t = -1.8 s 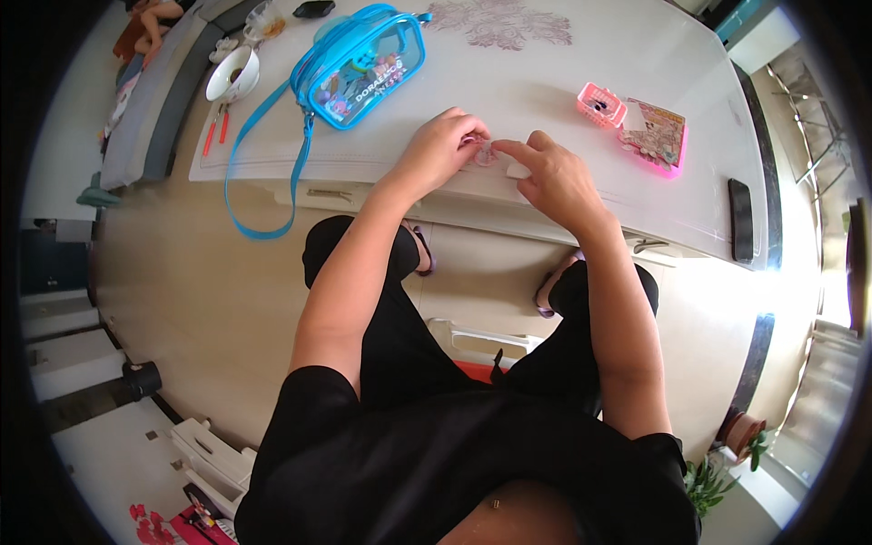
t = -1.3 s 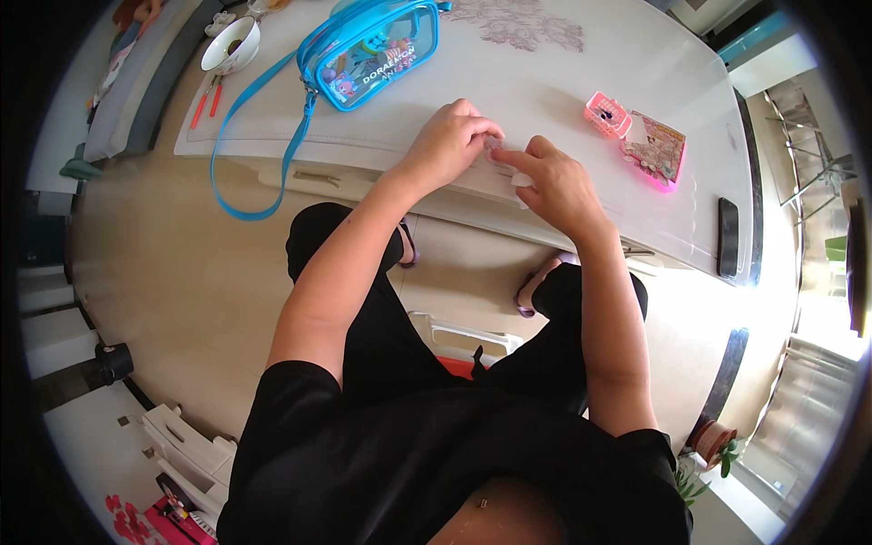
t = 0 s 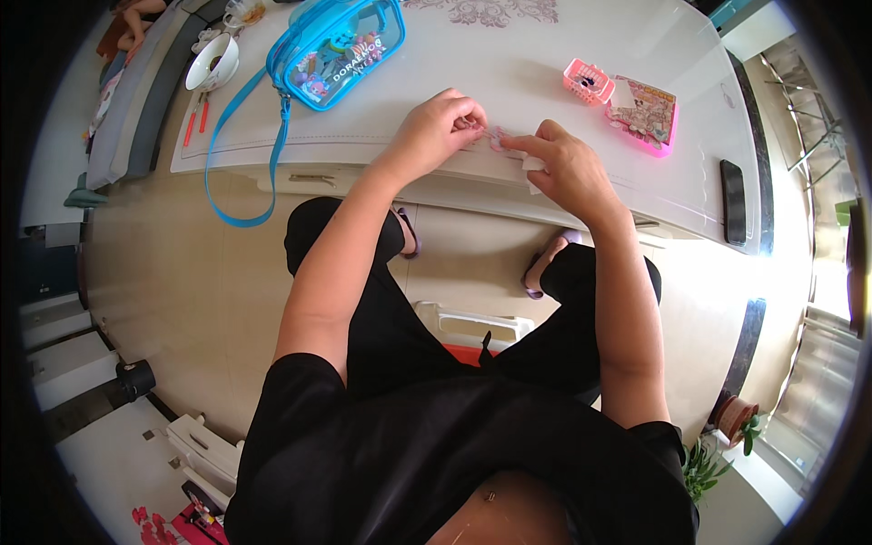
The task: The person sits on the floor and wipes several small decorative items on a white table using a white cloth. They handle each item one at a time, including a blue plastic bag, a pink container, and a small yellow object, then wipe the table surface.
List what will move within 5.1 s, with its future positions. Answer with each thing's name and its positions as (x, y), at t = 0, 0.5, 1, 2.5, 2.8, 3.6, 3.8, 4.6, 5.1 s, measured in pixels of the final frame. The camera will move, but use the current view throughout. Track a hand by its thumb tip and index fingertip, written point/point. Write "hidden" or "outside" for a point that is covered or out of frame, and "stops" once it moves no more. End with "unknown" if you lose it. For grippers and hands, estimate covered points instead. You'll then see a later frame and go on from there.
pink keychain with charm: (488, 136) (481, 135) (490, 134) (483, 100) (478, 103) (482, 105) (488, 108) (481, 139) (493, 137)
white cloth: (533, 166) (532, 166) (528, 165) (495, 140) (504, 139) (524, 146) (530, 148) (524, 185) (555, 172)
left hand: (478, 132)/(481, 124) (478, 124)/(480, 120) (486, 138)/(484, 121) (472, 94)/(467, 90) (465, 95)/(464, 91) (462, 87)/(476, 88) (469, 92)/(484, 97) (495, 122)/(502, 122) (475, 137)/(483, 129)
right hand: (536, 172)/(509, 145) (536, 171)/(509, 141) (533, 169)/(508, 137) (476, 106)/(475, 109) (488, 104)/(487, 111) (507, 108)/(504, 112) (514, 111)/(511, 109) (486, 148)/(484, 134) (525, 127)/(521, 137)

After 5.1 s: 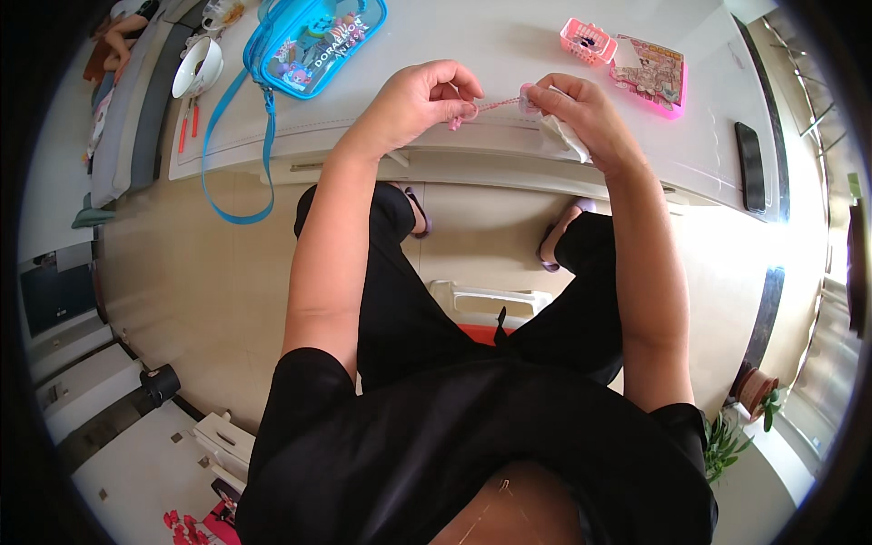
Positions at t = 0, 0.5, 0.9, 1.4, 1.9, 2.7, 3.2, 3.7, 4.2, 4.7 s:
pink keychain with charm: (490, 106) (513, 93) (506, 94) (498, 96) (496, 101) (475, 99) (495, 101) (522, 95) (512, 91) (508, 95)
white cloth: (560, 139) (596, 117) (500, 84) (525, 97) (525, 111) (490, 101) (509, 88) (545, 87) (530, 94) (539, 93)
left hand: (471, 109)/(479, 99) (474, 94)/(479, 74) (494, 94)/(490, 73) (480, 98)/(471, 89) (476, 103)/(466, 93) (477, 104)/(470, 90) (477, 105)/(471, 90) (481, 108)/(472, 84) (518, 99)/(511, 85) (490, 101)/(483, 92)
right hand: (524, 94)/(522, 105) (576, 71)/(587, 72) (504, 84)/(498, 66) (525, 102)/(516, 88) (538, 117)/(521, 101) (498, 107)/(479, 93) (522, 103)/(501, 88) (546, 97)/(531, 82) (537, 104)/(521, 86) (547, 105)/(532, 86)

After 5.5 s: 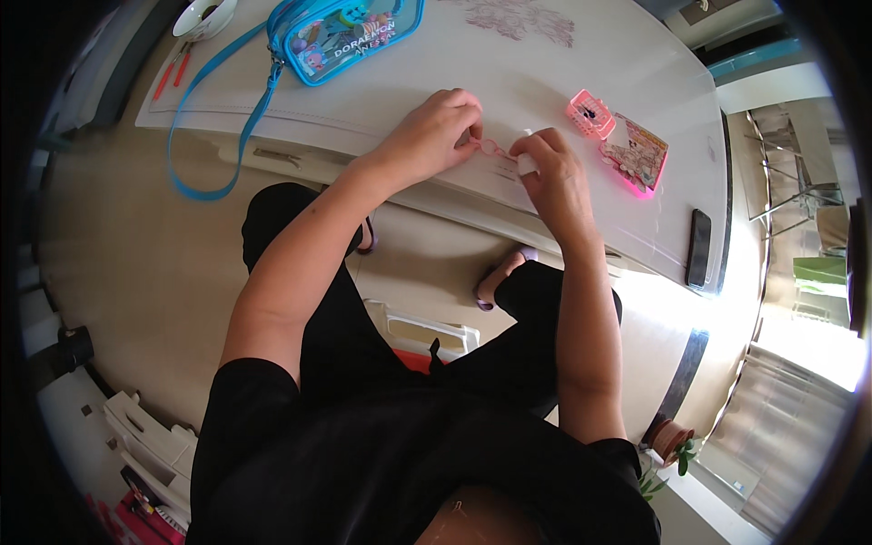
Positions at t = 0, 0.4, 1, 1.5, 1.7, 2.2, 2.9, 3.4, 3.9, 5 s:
pink keychain with charm: (495, 149) (472, 160) (469, 151) (488, 153) (495, 147) hidden hidden (485, 142) (491, 145) (495, 147)
white cloth: (526, 161) (556, 167) (457, 183) (516, 169) (542, 168) (480, 121) (463, 119) (515, 126) (556, 136) (560, 153)
left hand: (473, 145)/(470, 134) (469, 144)/(463, 135) (464, 135)/(462, 129) (460, 133)/(456, 131) (471, 128)/(462, 120) (468, 136)/(472, 111) (459, 134)/(464, 112) (454, 135)/(461, 119) (456, 136)/(453, 127) (456, 139)/(450, 128)
right hand: (533, 169)/(522, 149) (558, 179)/(548, 159) (462, 189)/(465, 177) (523, 161)/(527, 157) (539, 158)/(545, 157) (480, 135)/(489, 116) (466, 131)/(468, 112) (516, 134)/(517, 113) (552, 143)/(557, 124) (561, 162)/(562, 144)

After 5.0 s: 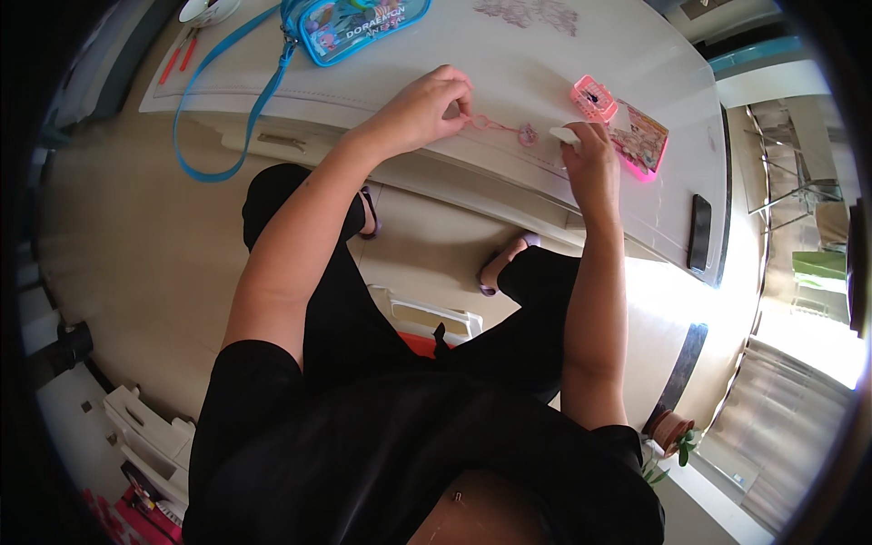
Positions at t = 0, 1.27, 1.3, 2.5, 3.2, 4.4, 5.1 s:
white cloth: (564, 136) (539, 117) (542, 114) (567, 140) (570, 125) (479, 129) (527, 126)
right hand: (565, 145)/(566, 127) (536, 128)/(535, 109) (542, 126)/(542, 106) (572, 154)/(570, 133) (567, 133)/(570, 116) (493, 136)/(480, 115) (535, 134)/(534, 117)

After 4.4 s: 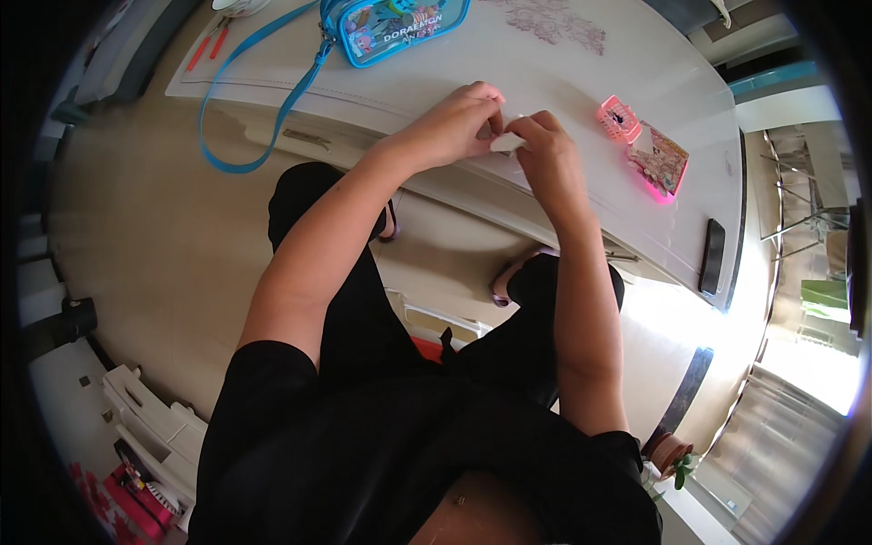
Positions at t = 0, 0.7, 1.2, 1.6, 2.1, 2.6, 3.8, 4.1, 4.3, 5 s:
pink keychain with charm: hidden (522, 147) (498, 137) (506, 128) (503, 128) (497, 124) (493, 126) (502, 132) (508, 137) (502, 142)
white cloth: (507, 142) (553, 142) (495, 178) (564, 134) (559, 150) (528, 131) (517, 117) (537, 148) (574, 161) (523, 181)
left hand: (484, 143)/(499, 124) (488, 142)/(487, 132) (491, 129)/(489, 120) (478, 109)/(476, 98) (469, 112)/(466, 101) (474, 118)/(470, 106) (470, 119)/(471, 104) (472, 118)/(473, 105) (469, 126)/(471, 109) (471, 160)/(490, 131)
right hand: (519, 150)/(509, 128) (560, 151)/(560, 134) (510, 182)/(501, 162) (568, 147)/(567, 124) (568, 164)/(568, 142) (538, 147)/(538, 124) (527, 132)/(522, 110) (547, 161)/(543, 141) (578, 172)/(579, 154) (533, 192)/(537, 156)

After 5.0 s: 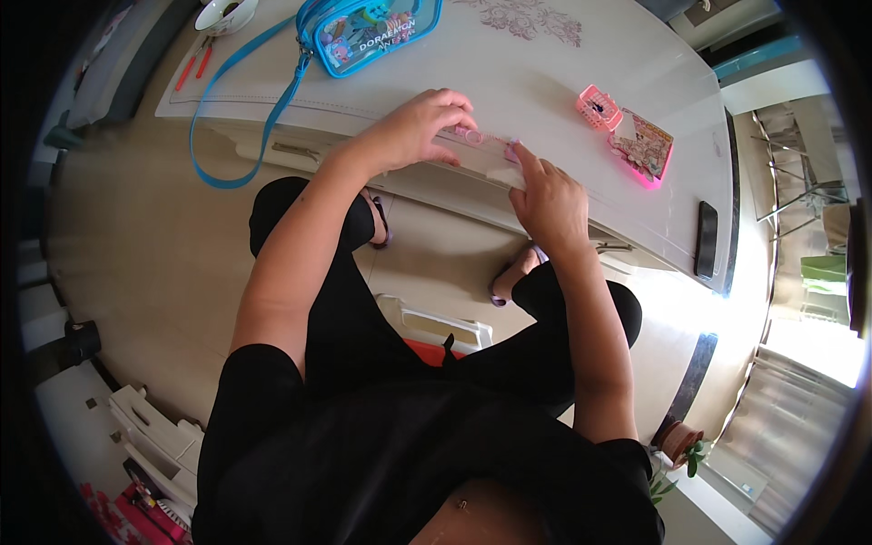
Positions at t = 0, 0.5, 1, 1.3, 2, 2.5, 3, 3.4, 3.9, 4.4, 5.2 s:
pink keychain with charm: (484, 140) (493, 153) (511, 137) (500, 118) hidden hidden (501, 117) (455, 70) (369, 3) outside outside
white cloth: (507, 177) (525, 184) (562, 202) (567, 133) (481, 110) (483, 110) (557, 110) (531, 118) (549, 126) (544, 124) (540, 127)
left hand: (454, 160)/(471, 131) (461, 146)/(460, 140) (482, 117)/(470, 110) (487, 111)/(483, 94) (464, 106)/(476, 87) (463, 109)/(473, 91) (473, 115)/(476, 96) (492, 122)/(490, 114) outside outside outside
right hand: (518, 188)/(519, 151) (528, 191)/(530, 170) (539, 150)/(554, 149) (563, 119)/(569, 113) (488, 119)/(486, 101) (492, 122)/(486, 105) (554, 120)/(557, 99) (541, 130)/(539, 110) (557, 135)/(557, 120) (550, 136)/(552, 120) (551, 140)/(551, 123)

